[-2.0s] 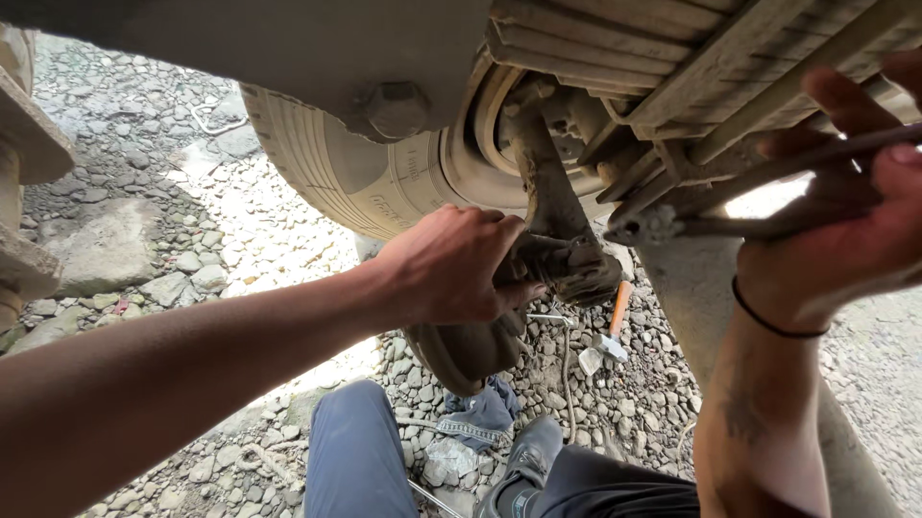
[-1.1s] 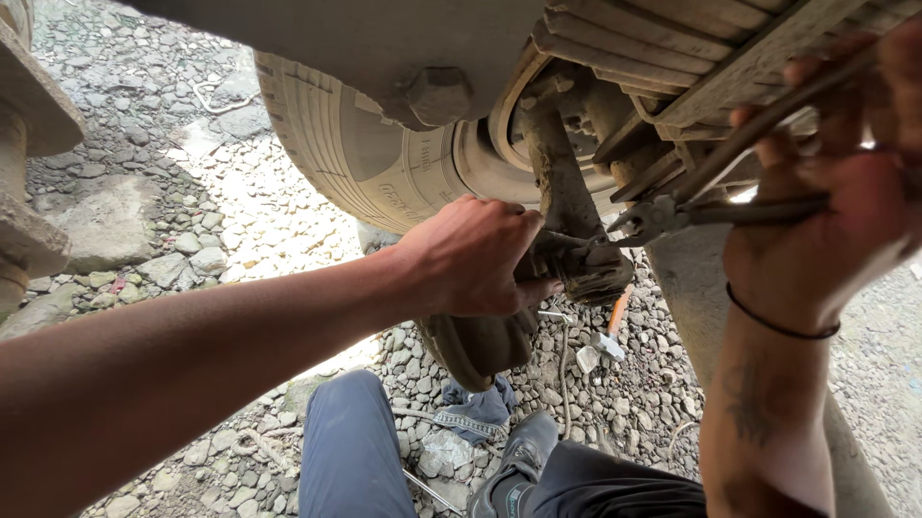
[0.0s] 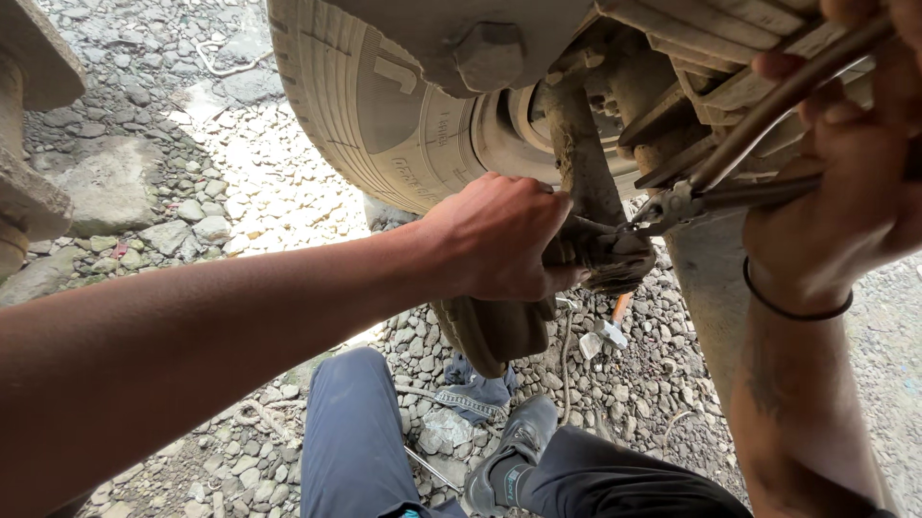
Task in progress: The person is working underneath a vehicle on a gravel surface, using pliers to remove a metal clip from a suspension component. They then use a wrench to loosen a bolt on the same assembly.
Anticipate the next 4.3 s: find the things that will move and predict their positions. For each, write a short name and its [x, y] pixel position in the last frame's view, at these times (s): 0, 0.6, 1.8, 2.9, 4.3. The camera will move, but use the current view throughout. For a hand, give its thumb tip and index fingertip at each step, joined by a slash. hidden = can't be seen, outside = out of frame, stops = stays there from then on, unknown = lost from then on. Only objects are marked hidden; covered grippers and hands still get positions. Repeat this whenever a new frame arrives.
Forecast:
long metal pliers: [749, 163] [721, 150] [741, 160] [833, 191] [718, 139]
left hand: [570, 279]/[533, 235] [572, 279]/[534, 233] [569, 276]/[537, 228] [552, 279]/[544, 234] [654, 201]/[652, 197]
right hand: [852, 96]/[856, 37] [785, 52]/[828, 12] [841, 44]/[816, 15] outside [796, 103]/[897, 13]

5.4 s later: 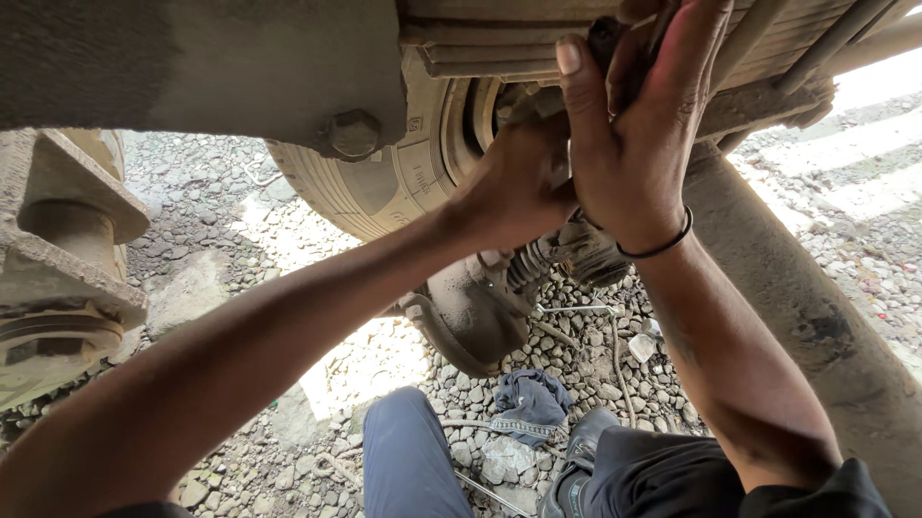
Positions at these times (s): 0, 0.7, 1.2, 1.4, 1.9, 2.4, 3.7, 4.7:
long metal pliers: [612, 79] [663, 76] [644, 86] [637, 90] [675, 83] [624, 91] [683, 194] [634, 203]
left hand: [578, 180]/[592, 142] [623, 171]/[630, 157] [635, 179]/[636, 128] [637, 182]/[633, 133] [658, 167]/[633, 147] [603, 161]/[600, 136] [638, 191]/[640, 180] [485, 216]/[455, 247]
right hand: [574, 56]/outside [617, 56]/[695, 9] [620, 53]/[708, 27] [624, 57]/[696, 47] [678, 32]/[686, 77] [577, 77]/[663, 32] [690, 201]/[673, 176] [650, 218]/[623, 202]

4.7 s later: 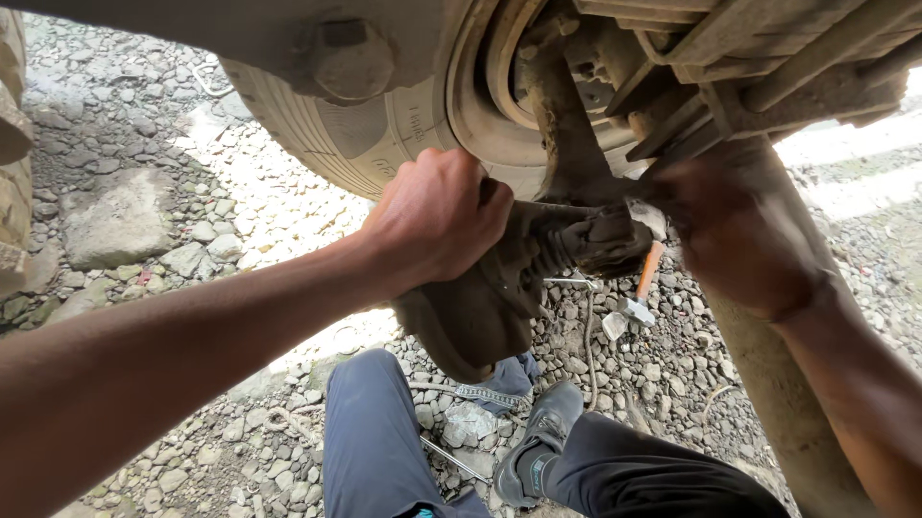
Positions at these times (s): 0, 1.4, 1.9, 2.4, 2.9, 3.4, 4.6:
long metal pliers: [670, 194] [703, 208] [664, 209] [699, 212] [670, 207] [711, 171] [710, 246]
left hand: [501, 190]/[457, 223] [502, 192]/[459, 219] [498, 197]/[456, 228] [499, 195]/[460, 224] [494, 196]/[458, 223] [495, 193]/[457, 220] [581, 208]/[568, 211]
right hand: [683, 214]/[658, 191] [716, 207]/[712, 194] [685, 226]/[667, 192] [703, 250]/[686, 218] [679, 228]/[662, 209] [709, 195]/[693, 170] [685, 283]/[682, 281]

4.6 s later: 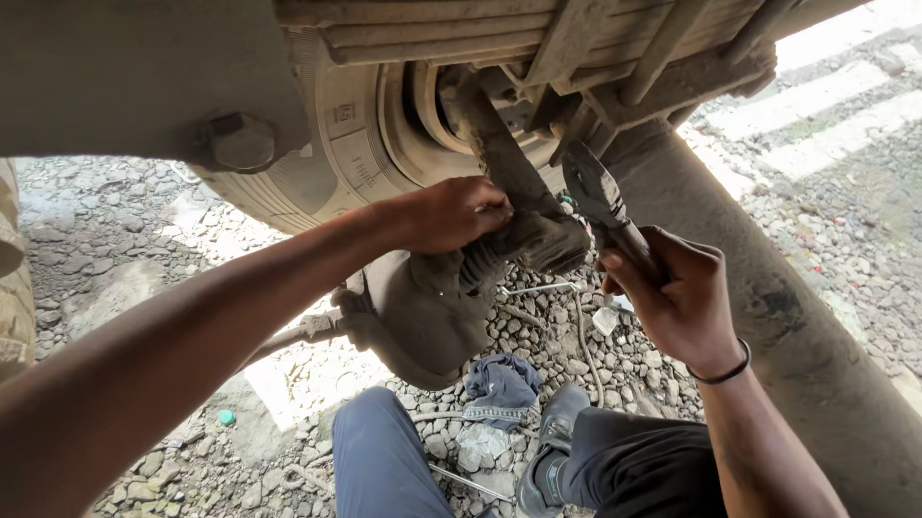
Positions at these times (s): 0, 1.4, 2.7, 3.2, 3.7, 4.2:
long metal pliers: [619, 223] [616, 219] [677, 196] [696, 191] [715, 190] [761, 192]
small metal clip: [487, 210] hidden [604, 242] hidden hidden hidden
left hand: [513, 214]/[507, 219] [534, 218]/[511, 220] [589, 249]/[599, 233] [509, 268]/[498, 227] [510, 258]/[498, 226] [514, 264]/[504, 216]
right hand: [606, 259]/[606, 258] [612, 243]/[615, 232] [608, 258]/[613, 239] [622, 245]/[628, 225] [635, 246]/[643, 221] [698, 197]/[701, 200]

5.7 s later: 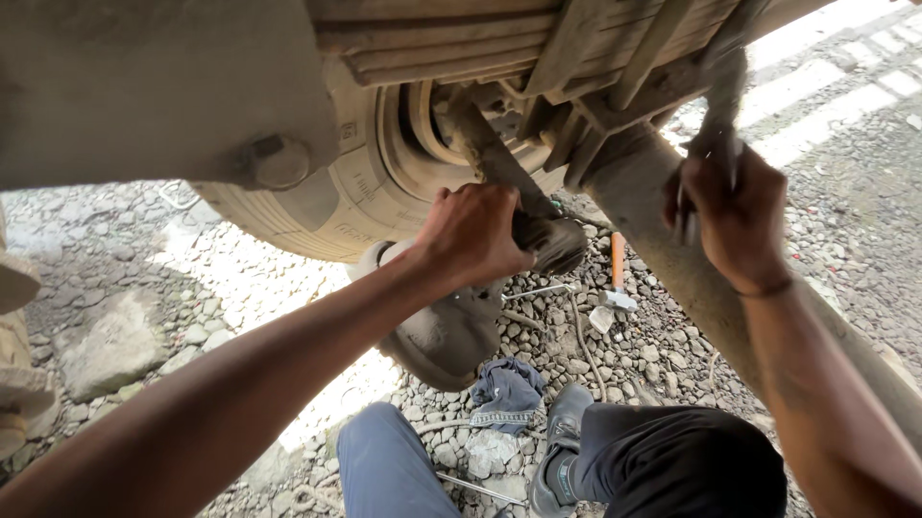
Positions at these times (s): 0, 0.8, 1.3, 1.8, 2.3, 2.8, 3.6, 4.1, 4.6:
long metal pliers: [713, 151] [550, 121] [597, 157] [613, 147] [603, 183] [640, 157] [578, 335] [600, 322] [601, 321]
left hand: [522, 260]/[504, 225] [491, 277]/[459, 264] [501, 281]/[453, 223] [498, 278]/[450, 222] [495, 277]/[445, 232] [501, 276]/[443, 230] [506, 279]/[435, 230] stops
right hand: [693, 157]/[683, 173] [596, 142]/[617, 110] [645, 177]/[654, 142] [629, 154]/[600, 137] [643, 146]/[632, 113] [667, 200]/[678, 170] [605, 366]/[558, 364] [654, 324]/[603, 340] [640, 320]/[586, 325]

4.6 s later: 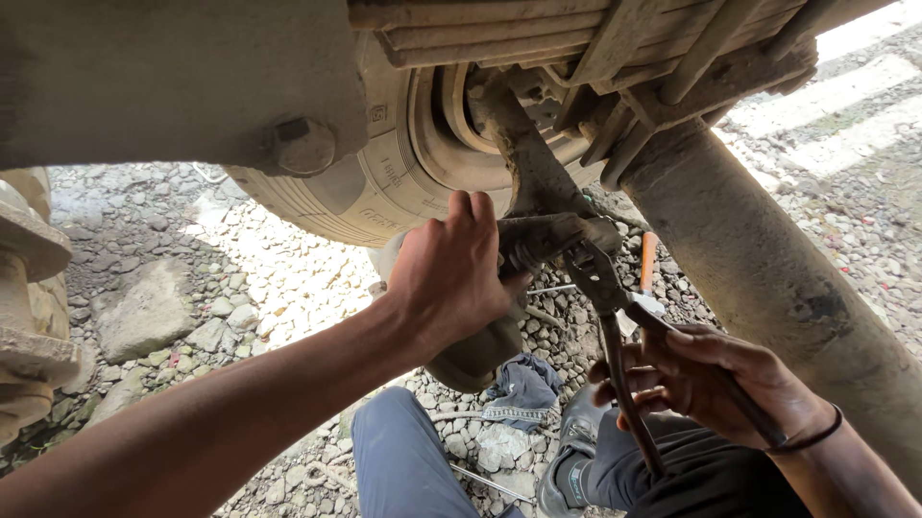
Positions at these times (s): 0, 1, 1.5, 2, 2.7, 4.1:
long metal pliers: [634, 331] [724, 403] [745, 159] [690, 139] [689, 139] [618, 379]
right hand: [678, 334]/[617, 334] [742, 451]/[672, 388] [715, 142]/[729, 141] [698, 141]/[704, 99] [681, 162]/[705, 116] [610, 393]/[615, 372]

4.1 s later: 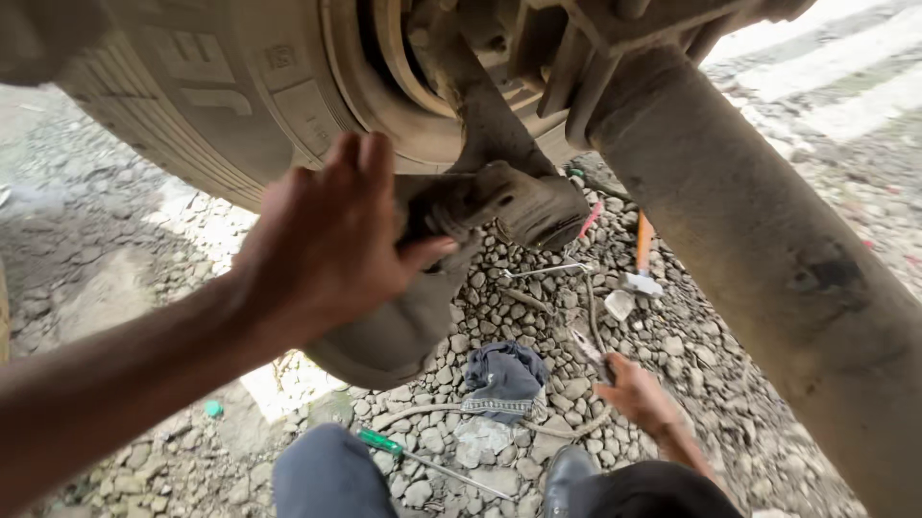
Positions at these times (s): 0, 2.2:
long metal pliers: [602, 368] [570, 355]
right hand: [593, 384]/[600, 360] [539, 397]/[555, 363]

